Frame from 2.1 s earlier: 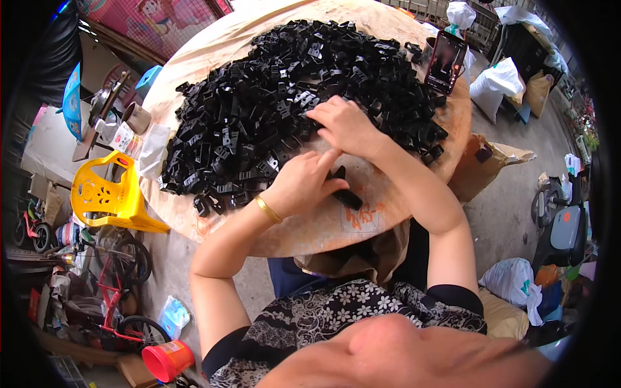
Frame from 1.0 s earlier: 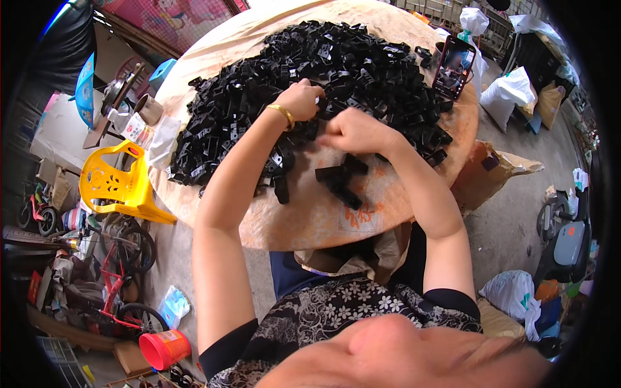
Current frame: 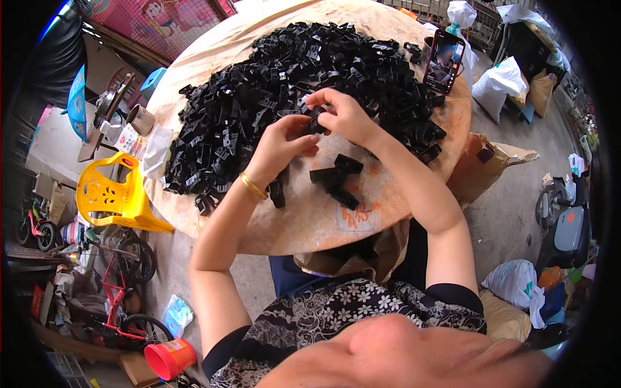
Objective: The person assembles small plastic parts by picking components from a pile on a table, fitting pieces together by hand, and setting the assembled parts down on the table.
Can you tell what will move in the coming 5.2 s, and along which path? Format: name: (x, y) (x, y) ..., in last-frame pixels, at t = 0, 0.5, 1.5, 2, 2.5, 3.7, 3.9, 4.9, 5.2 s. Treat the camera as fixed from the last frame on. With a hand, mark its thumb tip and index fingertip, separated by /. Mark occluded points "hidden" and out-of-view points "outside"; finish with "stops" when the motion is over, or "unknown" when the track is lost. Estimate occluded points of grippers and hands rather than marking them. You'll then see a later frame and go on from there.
black plastic clip: (309, 126) (304, 130) (287, 125) (321, 154) (347, 177) stops
black plastic clip: hidden hidden hidden hidden (333, 105) (304, 125) (300, 121) (296, 121) (316, 149)
left hand: (315, 138)/(311, 122) (300, 136)/(304, 120) (288, 124)/(290, 104) (336, 175)/(345, 148) (321, 127)/(333, 115) (311, 142)/(303, 119) (305, 134)/(296, 113) (292, 126)/(288, 102) (313, 144)/(314, 126)
right hand: (321, 116)/(306, 101) (316, 120)/(309, 111) (299, 135)/(297, 100) (333, 112)/(336, 101) (346, 106)/(331, 92) (317, 118)/(304, 108) (316, 121)/(299, 103) (305, 121)/(303, 105) (327, 89)/(329, 89)

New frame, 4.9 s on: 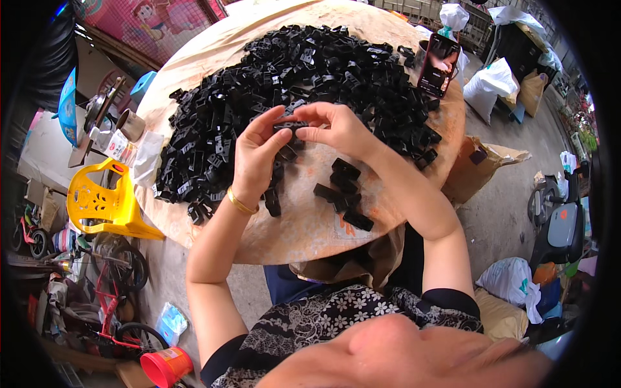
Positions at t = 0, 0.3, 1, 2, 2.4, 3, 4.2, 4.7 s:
black plastic clip: (290, 126) (311, 154) (331, 183) (331, 183) (331, 183) (331, 183) hidden hidden
black plastic clip: hidden hidden hidden (301, 129) (319, 144) (319, 144) hidden hidden
black plastic clip: hidden hidden hidden (339, 91) (331, 97) (323, 93) (297, 125) (292, 131)
left hand: (287, 131)/(283, 107) (308, 150)/(309, 131) (298, 114)/(294, 111) (297, 140)/(298, 124) (286, 121)/(281, 105) (304, 108)/(295, 107) (293, 133)/(292, 113) (308, 140)/(294, 111)
right hand: (300, 126)/(297, 110) (322, 93)/(324, 93) (330, 121)/(324, 113) (327, 92)/(325, 81) (323, 96)/(322, 78) (319, 97)/(312, 77) (305, 137)/(306, 126) (302, 146)/(307, 138)

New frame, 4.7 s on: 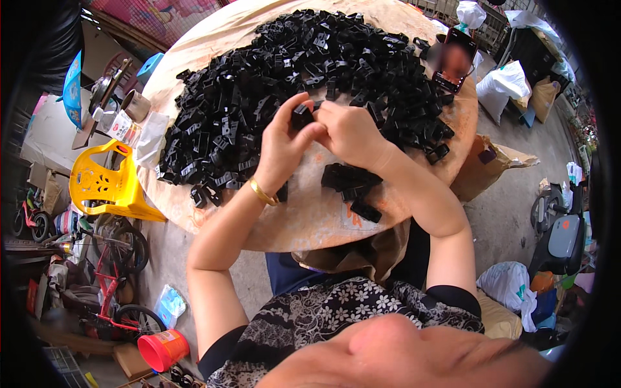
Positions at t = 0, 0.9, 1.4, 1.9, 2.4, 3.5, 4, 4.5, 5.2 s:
black plastic clip: (303, 115) (313, 166) stops
black plastic clip: hidden (331, 138) (306, 117) (305, 114) (304, 110) (332, 153) hidden hidden hidden
left hand: (319, 125)/(306, 95) (290, 155)/(310, 135) (298, 124)/(300, 87) (307, 132)/(296, 107) (304, 124)/(299, 104) (336, 168)/(341, 127) (322, 141)/(322, 122) (290, 114)/(293, 102) (285, 105)/(288, 88)
right hand: (312, 131)/(318, 123) (337, 141)/(327, 132) (306, 130)/(300, 107) (312, 122)/(306, 103) (313, 115)/(310, 96) (510, 314)/(407, 372) (470, 276)/(432, 236) (323, 107)/(325, 97) (317, 105)/(311, 104)

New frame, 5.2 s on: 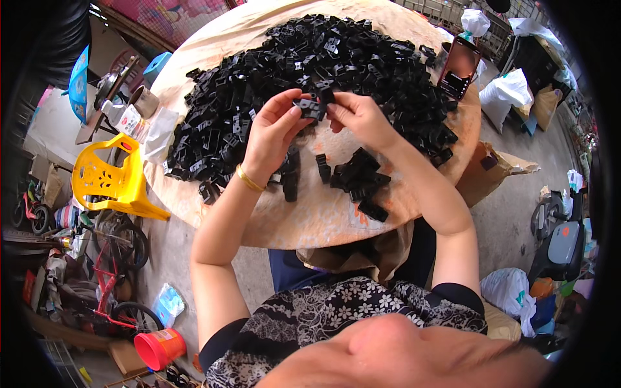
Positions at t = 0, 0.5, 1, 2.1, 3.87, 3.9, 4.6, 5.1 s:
black plastic clip: (307, 108) (312, 119) (311, 110) (313, 107) (331, 173) stops
black plastic clip: hidden hidden hidden hidden (322, 106) (322, 107) (323, 124) (321, 100)
left hand: (295, 106)/(299, 90) (299, 120)/(305, 103) (302, 114)/(305, 96) (311, 117)/(308, 93) (310, 114)/(311, 95) (310, 113)/(311, 95) (322, 137)/(329, 123) (317, 106)/(313, 91)
right hand: (326, 107)/(320, 106) (331, 122)/(318, 108) (326, 121)/(324, 113) (324, 116)/(321, 111) (326, 113)/(319, 93) (326, 112)/(320, 92) (336, 101)/(333, 83) (329, 113)/(326, 90)

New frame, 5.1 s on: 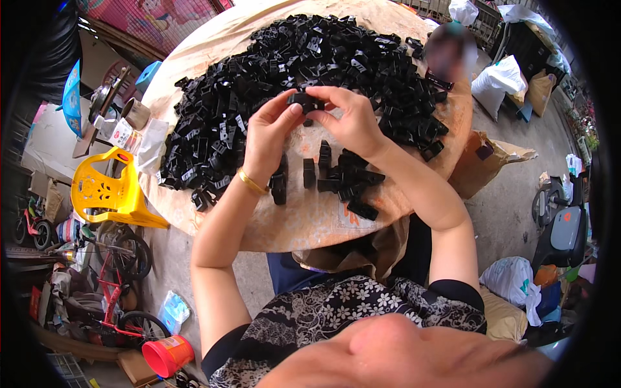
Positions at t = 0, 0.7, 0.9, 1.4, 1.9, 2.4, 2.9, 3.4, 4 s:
black plastic clip: (304, 102) (315, 147) (316, 153) (316, 153) (316, 153) (316, 153) hidden hidden hidden
black plastic clip: hidden (308, 117) (309, 121) (313, 106) (293, 102) (306, 111) (297, 111) (321, 132) (312, 158)
black plastic clip half: hidden (358, 131) (343, 128) (320, 103) (309, 93) hidden hidden hidden hidden
left hand: (301, 108)/(297, 92) (326, 152)/(325, 134) (321, 129)/(319, 115) (318, 120)/(310, 96) (308, 111)/(301, 94) (315, 122)/(309, 118) (300, 108)/(304, 97) (327, 140)/(328, 114) (304, 101)/(295, 95)
right hand: (313, 114)/(309, 91) (370, 128)/(350, 116) (356, 129)/(343, 120) (329, 107)/(321, 96) (318, 102)/(315, 87) (324, 116)/(314, 72) (309, 126)/(297, 97) (357, 95)/(369, 93) (334, 103)/(321, 97)

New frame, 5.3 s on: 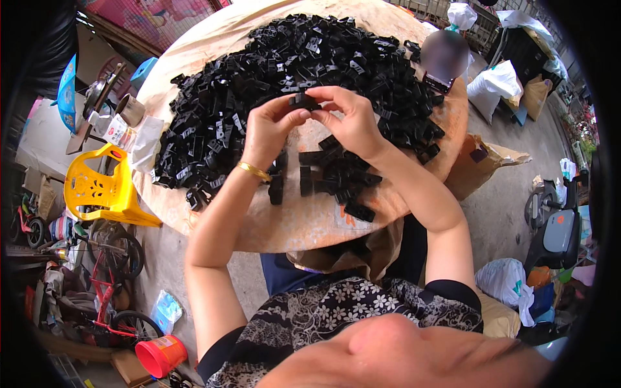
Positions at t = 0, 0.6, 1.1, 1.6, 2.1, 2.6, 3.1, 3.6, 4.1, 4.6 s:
black plastic clip: (305, 101) (323, 136) (329, 140) (329, 140) hidden hidden hidden hidden hidden hidden
black plastic clip: hidden hidden hidden (306, 120) (296, 106) (300, 112) (299, 118) (315, 130) (328, 140) (328, 140)
black plastic clip half: hidden hidden (339, 90) (342, 91) (306, 103) hidden hidden hidden hidden hidden
left hand: (307, 111)/(304, 98) (324, 146)/(332, 112) (294, 94)/(289, 89) (312, 126)/(304, 110) (296, 116)/(293, 98) (298, 126)/(296, 104) (304, 124)/(303, 101) (354, 185)/(357, 151) (311, 95)/(306, 86) (314, 123)/(305, 107)
right hand: (314, 112)/(310, 91) (348, 87)/(350, 77) (334, 98)/(328, 84) (336, 99)/(331, 79) (309, 119)/(304, 94) (315, 119)/(300, 98) (305, 134)/(302, 95) (346, 98)/(338, 81) (335, 98)/(333, 93) (339, 101)/(335, 86)

